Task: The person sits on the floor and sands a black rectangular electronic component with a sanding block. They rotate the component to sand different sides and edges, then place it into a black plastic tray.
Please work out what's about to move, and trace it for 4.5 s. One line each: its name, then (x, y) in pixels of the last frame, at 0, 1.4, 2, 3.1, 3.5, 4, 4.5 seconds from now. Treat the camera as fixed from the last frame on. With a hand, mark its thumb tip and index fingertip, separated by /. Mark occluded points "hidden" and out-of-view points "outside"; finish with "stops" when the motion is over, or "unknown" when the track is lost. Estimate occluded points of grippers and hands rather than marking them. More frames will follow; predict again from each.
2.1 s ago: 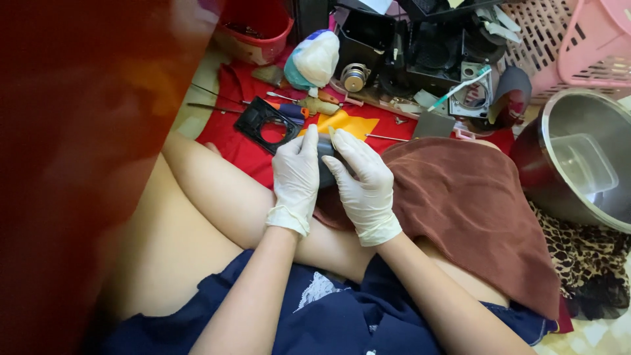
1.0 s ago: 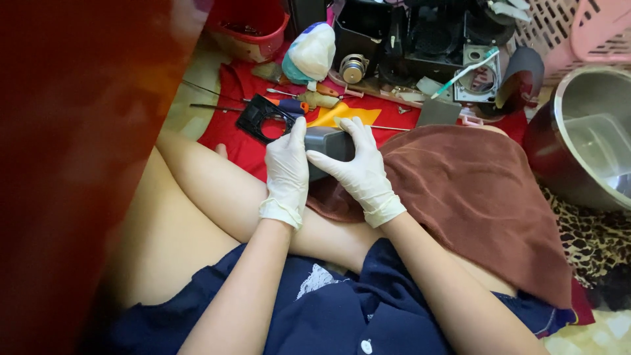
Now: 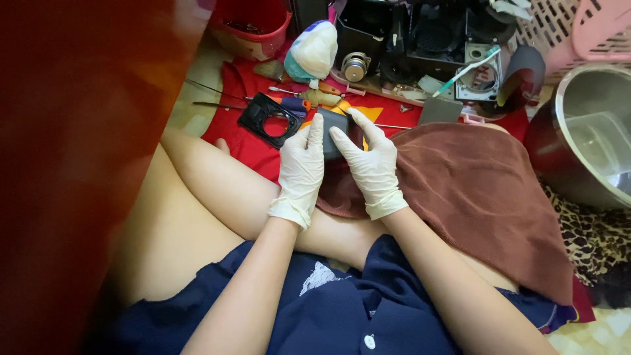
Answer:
small yellowish sanding pad: (332, 116) (345, 105) (337, 107) (335, 106) (330, 105) (333, 108) hidden
left hand: (321, 117)/(329, 127) (322, 121)/(329, 130) (318, 119)/(326, 126) (319, 118)/(326, 128) (316, 118)/(324, 126) (314, 119)/(322, 127) (305, 115)/(318, 127)
right hand: (330, 132)/(349, 109) (336, 132)/(344, 111) (328, 132)/(339, 108) (334, 127)/(345, 104) (323, 131)/(333, 107) (322, 133)/(334, 109) (317, 127)/(346, 110)

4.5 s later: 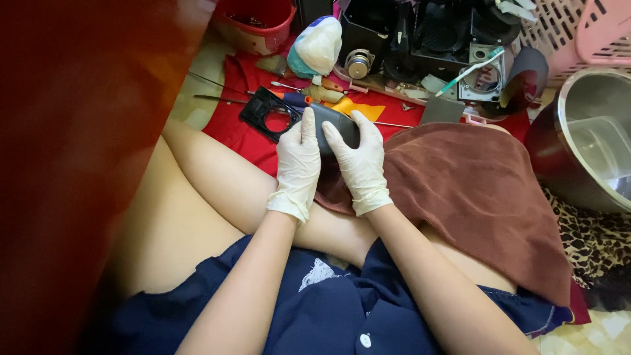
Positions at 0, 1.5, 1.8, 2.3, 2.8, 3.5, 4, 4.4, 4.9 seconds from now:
black rectangular plastic casing: (331, 131) (336, 131) (332, 133) (331, 136) (330, 134) (335, 134) (341, 134) (339, 136) (340, 141)
left hand: (311, 111)/(324, 124) (327, 116)/(333, 129) (320, 117)/(331, 130) (319, 118)/(329, 127) (320, 118)/(329, 128) (314, 114)/(328, 131) (320, 111)/(333, 127) (325, 115)/(333, 127) (323, 119)/(330, 128)
right hand: (323, 123)/(352, 108) (340, 133)/(347, 104) (334, 130)/(346, 105) (331, 133)/(338, 103) (331, 131)/(339, 106) (323, 137)/(341, 122) (329, 134)/(341, 116) (330, 136)/(345, 114) (329, 138)/(343, 135)

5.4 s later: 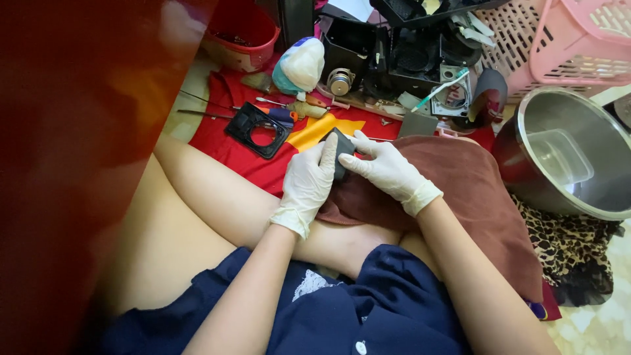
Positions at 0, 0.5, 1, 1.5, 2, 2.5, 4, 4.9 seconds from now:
black rectangular plastic casing: (339, 153) (341, 155) (327, 168) (330, 153) (325, 151) (323, 156) stops
small yellowish sanding pad: hidden (334, 133) (329, 143) (346, 130) (345, 134) (347, 134) hidden (334, 138)
left hand: (338, 138)/(342, 153) (337, 134)/(334, 151) (310, 135)/(321, 156) (313, 101)/(325, 134) (305, 118)/(308, 138) (279, 122)/(294, 139) (279, 121)/(293, 140) (291, 121)/(301, 140)
right hand: (336, 157)/(344, 135) (330, 167)/(343, 134) (342, 147)/(328, 135) (347, 145)/(346, 123) (322, 170)/(332, 139) (353, 134)/(355, 128) (344, 159)/(330, 134) (328, 161)/(327, 137)

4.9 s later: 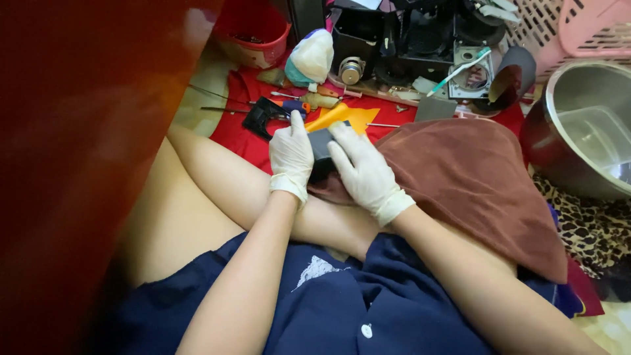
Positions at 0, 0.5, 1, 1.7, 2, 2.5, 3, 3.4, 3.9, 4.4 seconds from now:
small yellowish sanding pad: (335, 127) (319, 137) (342, 127) (337, 137) (326, 136) (339, 135) (317, 136) (321, 137) (322, 146) (324, 138)
right hand: (330, 150)/(329, 126) (305, 178)/(312, 142) (331, 144)/(334, 130) (335, 150)/(329, 138) (331, 157)/(316, 142) (347, 140)/(330, 131) (326, 156)/(308, 140) (327, 157)/(313, 142) (323, 167)/(312, 151) (326, 154)/(313, 143)

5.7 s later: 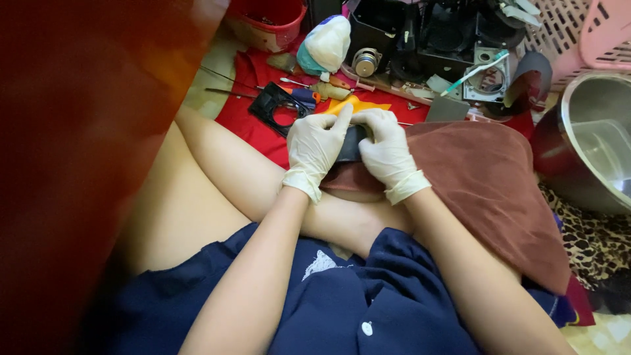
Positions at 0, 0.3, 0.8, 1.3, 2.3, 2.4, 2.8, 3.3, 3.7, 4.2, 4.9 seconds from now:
black rectangular plastic casing: (350, 145) (358, 146) (371, 142) (474, 101) (388, 20) (393, 13) (411, 38) (397, 58) (397, 59) (394, 66) (395, 38)
left hand: (352, 110)/(343, 132) (357, 115)/(353, 132) (383, 120)/(363, 133) (475, 92)/(460, 83) (315, 43)/(336, 28) (326, 32)/(349, 12) (377, 50)/(368, 32) (353, 79)/(356, 45) (347, 80)/(351, 52) (350, 61)/(349, 53) (363, 26)/(361, 13)
right hand: (367, 142)/(348, 121) (371, 142)/(356, 128) (371, 141)/(374, 123) (470, 108)/(474, 91) (411, 41)/(409, 25) (414, 40)/(413, 22) (427, 56)/(427, 42) (415, 88)/(413, 69) (413, 77)/(413, 69) (413, 79)/(407, 78) (421, 66)/(416, 63)

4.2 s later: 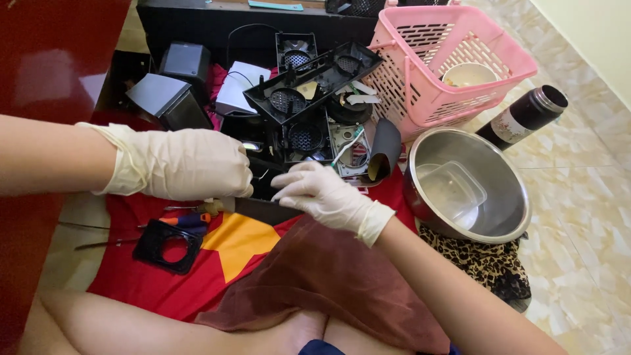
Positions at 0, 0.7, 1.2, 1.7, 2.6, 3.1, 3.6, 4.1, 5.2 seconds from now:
black rectangular plastic casing: (263, 193) (254, 177) (245, 195) (252, 196) (269, 195) (262, 193) (260, 195) (256, 197) (259, 188)
left hand: (223, 199)/(220, 191) (221, 178)/(216, 165) (190, 196)/(192, 181) (201, 196)/(198, 180) (243, 219)/(235, 196) (237, 214)/(228, 194) (232, 215)/(226, 194) (229, 221)/(231, 192) (223, 204)/(226, 177)
right hand: (282, 204)/(277, 202) (284, 193)/(281, 188) (271, 198)/(265, 194) (277, 197)/(273, 194) (283, 200)/(276, 198) (271, 198)/(266, 195) (268, 200)/(262, 199) (266, 213)/(262, 194) (273, 206)/(261, 183)

